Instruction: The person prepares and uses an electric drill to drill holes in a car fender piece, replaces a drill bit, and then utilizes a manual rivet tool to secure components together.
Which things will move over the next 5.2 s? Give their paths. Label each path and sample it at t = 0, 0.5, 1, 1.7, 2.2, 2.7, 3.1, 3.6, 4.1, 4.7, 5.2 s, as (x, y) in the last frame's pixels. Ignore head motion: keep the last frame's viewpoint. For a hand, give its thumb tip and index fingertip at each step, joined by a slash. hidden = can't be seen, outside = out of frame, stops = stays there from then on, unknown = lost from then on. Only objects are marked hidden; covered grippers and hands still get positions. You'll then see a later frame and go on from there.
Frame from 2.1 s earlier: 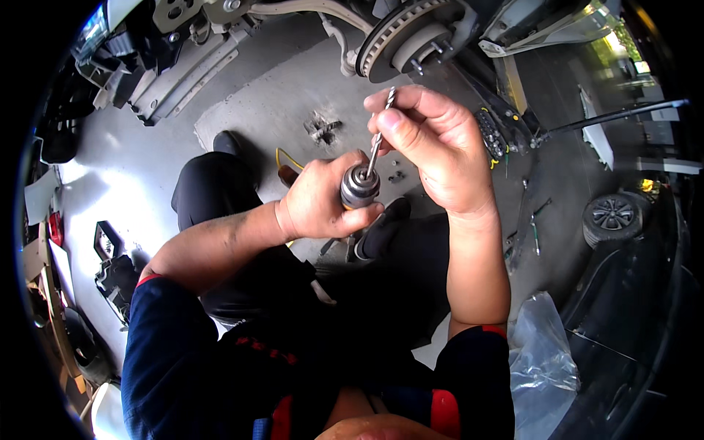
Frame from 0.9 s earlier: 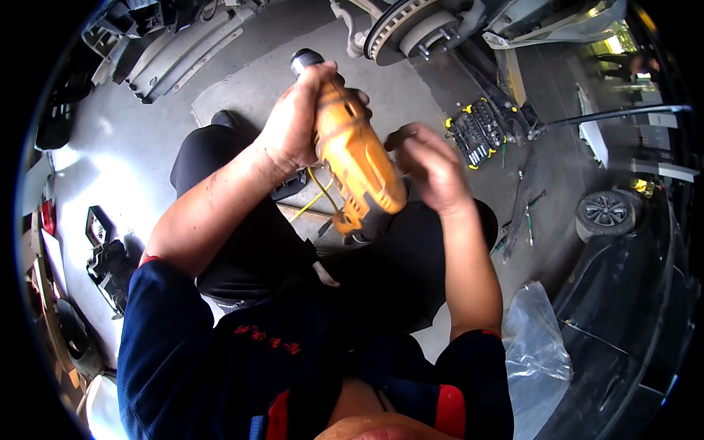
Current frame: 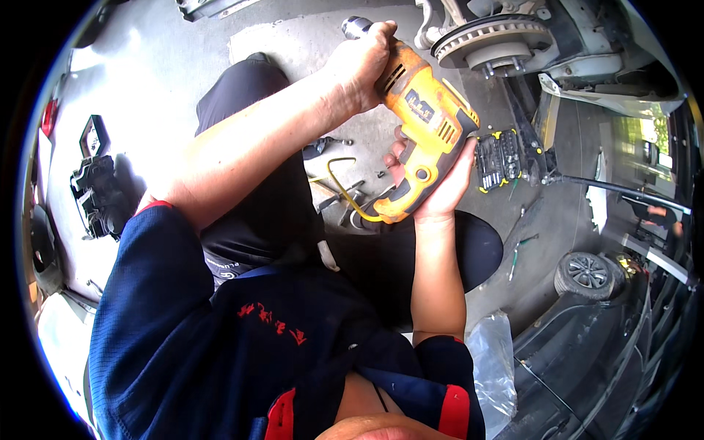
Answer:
orange corded electric drill: (424, 110) (412, 108) (385, 130) (381, 133) (377, 161) (403, 172) (405, 184) (471, 220) (468, 170) (484, 186) (523, 191)
steel twist drill bit: hidden hidden hidden hidden (485, 186) (431, 163) (428, 106) (576, 63) outside outside outside
left hand: (394, 24)/(400, 43) (386, 19)/(404, 44) (386, 12)/(393, 30) (391, 42)/(394, 48) (409, 153)/(399, 145) (427, 201)/(439, 180) (455, 131)/(448, 164) (638, 151)/(580, 195) (554, 3)/(546, 75) (583, 58)/(557, 90) (594, 89)/(594, 76)
right hand: (479, 140)/(423, 112) (434, 171)/(399, 129) (362, 194)/(374, 163) (360, 191)/(380, 153) (487, 175)/(467, 166) (470, 121)/(417, 120) (449, 173)/(458, 134) (384, 225)/(411, 160) (399, 204)/(423, 145) (411, 199)/(444, 138) (446, 251)/(467, 215)

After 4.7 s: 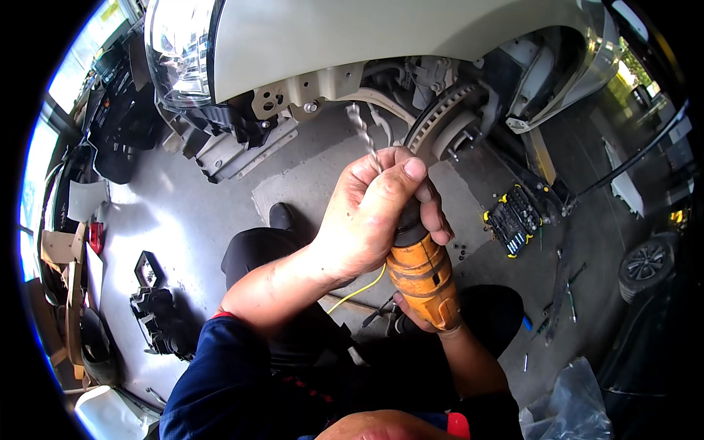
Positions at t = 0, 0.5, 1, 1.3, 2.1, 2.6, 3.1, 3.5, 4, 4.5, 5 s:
orange corded electric drill: (421, 273) (461, 260) (486, 236) (489, 237) (467, 186) (509, 237) (454, 255) (376, 272) (379, 280) stops
steel twist drill bit: (364, 137) (387, 118) (367, 90) (364, 91) (362, 85) (360, 82) (360, 82) (359, 79) (370, 79) (358, 91) (364, 81)
left hand: (410, 154)/(416, 186) (429, 168)/(449, 142) (411, 115)/(450, 99) (416, 116)/(454, 102) (365, 74)/(459, 100) (443, 131)/(521, 175) (425, 185)/(459, 179) (393, 226)/(386, 224) (391, 232)/(388, 228) (392, 239)/(391, 240) (391, 239)/(386, 241)
right hand: (395, 298)/(404, 245) (446, 328)/(448, 294) (481, 345)/(489, 313) (480, 349)/(489, 312) (484, 318)/(486, 273) (490, 348)/(503, 295) (483, 359)/(486, 275) (371, 88)/(374, 131) (383, 96)/(393, 120) (371, 106)/(383, 122) (375, 95)/(384, 111)

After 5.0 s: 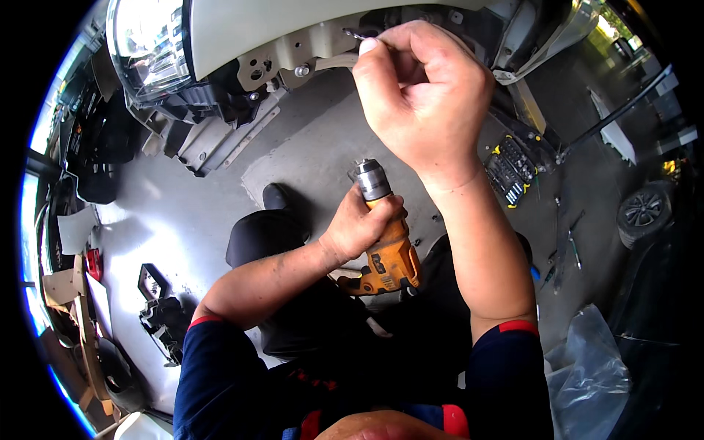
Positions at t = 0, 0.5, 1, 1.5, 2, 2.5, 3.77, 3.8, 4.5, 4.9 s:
orange corded electric drill: (389, 251) (393, 249) (384, 261) (365, 268) (365, 198) (373, 194) (343, 238) (343, 240) (388, 229) (389, 233)
steel twist drill bit: (359, 35) (343, 30) (363, 55) (316, 59) (337, 77) (331, 22) (395, 224) (394, 224) (421, 195) (405, 216)
left hand: (397, 201)/(391, 204) (403, 202)/(396, 199) (398, 208)/(395, 194) (391, 217)/(383, 208) (381, 197)/(368, 200) (392, 216)/(382, 206) (345, 198)/(344, 203) (342, 199)/(340, 204) (404, 245)/(396, 222) (405, 251)/(396, 228)
right hand: (373, 49)/(383, 64) (347, 40)/(366, 74) (341, 45)/(356, 55) (320, 47)/(338, 54) (340, 79)/(347, 64) (324, 42)/(306, 34) (385, 222)/(389, 232) (387, 229)/(391, 239) (428, 196)/(423, 188) (421, 214)/(420, 202)

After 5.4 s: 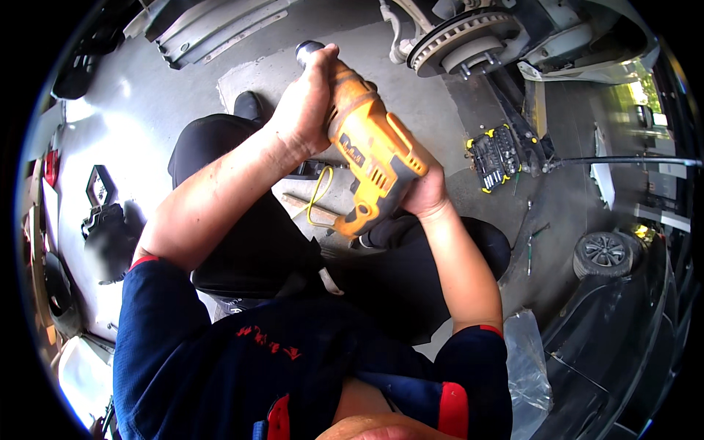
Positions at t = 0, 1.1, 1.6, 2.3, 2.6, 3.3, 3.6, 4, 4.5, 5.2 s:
orange corded electric drill: (368, 137) (370, 133) (369, 135) (374, 164) (374, 181) (373, 176) (380, 175) (373, 181) (376, 165) (404, 178)
steel twist drill bit: hidden hidden hidden hidden (400, 167) (411, 139) (399, 55) (391, 55) (349, 21) (364, 36)
left hand: (331, 46)/(359, 72) (326, 26)/(340, 44) (330, 29)/(347, 45) (395, 178)/(387, 155) (392, 202)/(388, 179) (399, 172)/(399, 168) (400, 95)/(415, 109) (386, 90)/(418, 105) (358, 42)/(392, 69) (421, 94)/(426, 80)
right hand: (415, 133)/(379, 122) (370, 205)/(380, 142) (362, 199)/(381, 139) (445, 148)/(435, 126) (417, 167)/(413, 159) (442, 180)/(468, 103) (366, 212)/(361, 164) (351, 222)/(345, 164) (359, 204)/(360, 174) (384, 217)/(389, 171)

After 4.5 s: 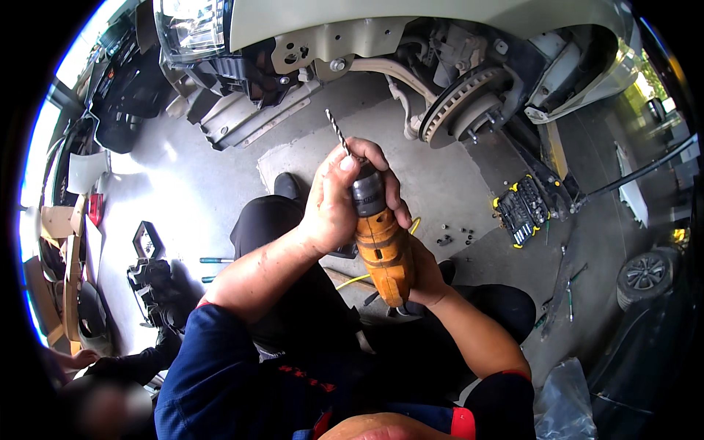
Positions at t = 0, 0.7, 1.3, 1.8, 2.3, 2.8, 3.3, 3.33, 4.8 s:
orange corded electric drill: (383, 244) (403, 254) (534, 248) (529, 232) (534, 230) (533, 224) (493, 220) (495, 218) (537, 221)
steel twist drill bit: (338, 133) (357, 138) (415, 69) (403, 54) (406, 54) (403, 52) (409, 46) (414, 47) (408, 53)
left hand: (346, 151)/(379, 166) (393, 190)/(402, 174) (508, 144)/(552, 164) (492, 118)/(547, 148) (488, 109)/(558, 164) (490, 104)/(562, 167) (415, 53)/(466, 68) (419, 54)/(470, 69) (488, 65)/(548, 121)
right hand: (378, 276)/(377, 251) (399, 286)/(400, 246) (492, 362)/(506, 323) (497, 349)/(515, 298) (495, 344)/(520, 289) (501, 343)/(522, 290) (500, 312)/(542, 245) (499, 313)/(544, 246) (515, 324)/(540, 281)

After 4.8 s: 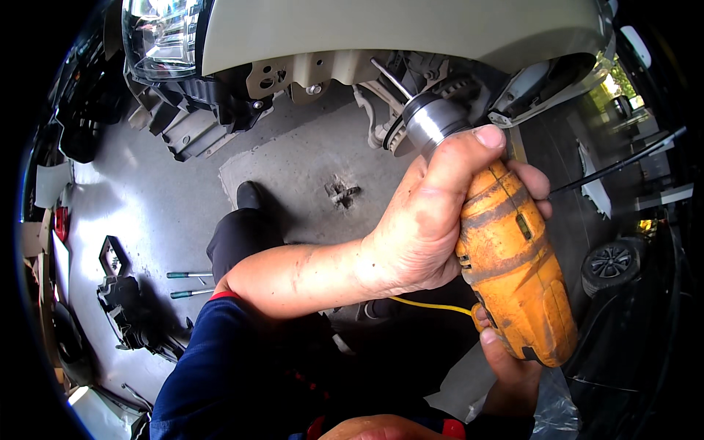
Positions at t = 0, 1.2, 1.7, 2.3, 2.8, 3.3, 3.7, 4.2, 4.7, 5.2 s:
orange corded electric drill: (509, 247) (516, 241) (451, 276) (320, 248) (377, 218) (374, 237) hidden hidden hidden (321, 299)
steel twist drill bit: (392, 78) (392, 74) (443, 157) (319, 196) (398, 189) (396, 207) hidden hidden hidden hidden
small silver rivet: hidden hidden hidden hidden hidden hidden (201, 281) (202, 274) (203, 266) (295, 225)
left hand: (483, 115)/(530, 167) (474, 95)/(532, 155) (463, 190)/(470, 214) (319, 213)/(330, 229) (311, 214)/(316, 205) (170, 270)/(173, 267) (229, 323)/(233, 324) (212, 279)/(206, 282) (199, 272)/(201, 272) (276, 232)/(272, 214)
right hand: (488, 331)/(509, 292) (494, 334)/(506, 301) (412, 343)/(419, 295) (349, 283)/(336, 244) (378, 245)/(381, 225) (375, 272)/(369, 242) (370, 274)/(365, 265) (382, 269)/(383, 262) (362, 208)/(361, 200) (300, 233)/(303, 223)

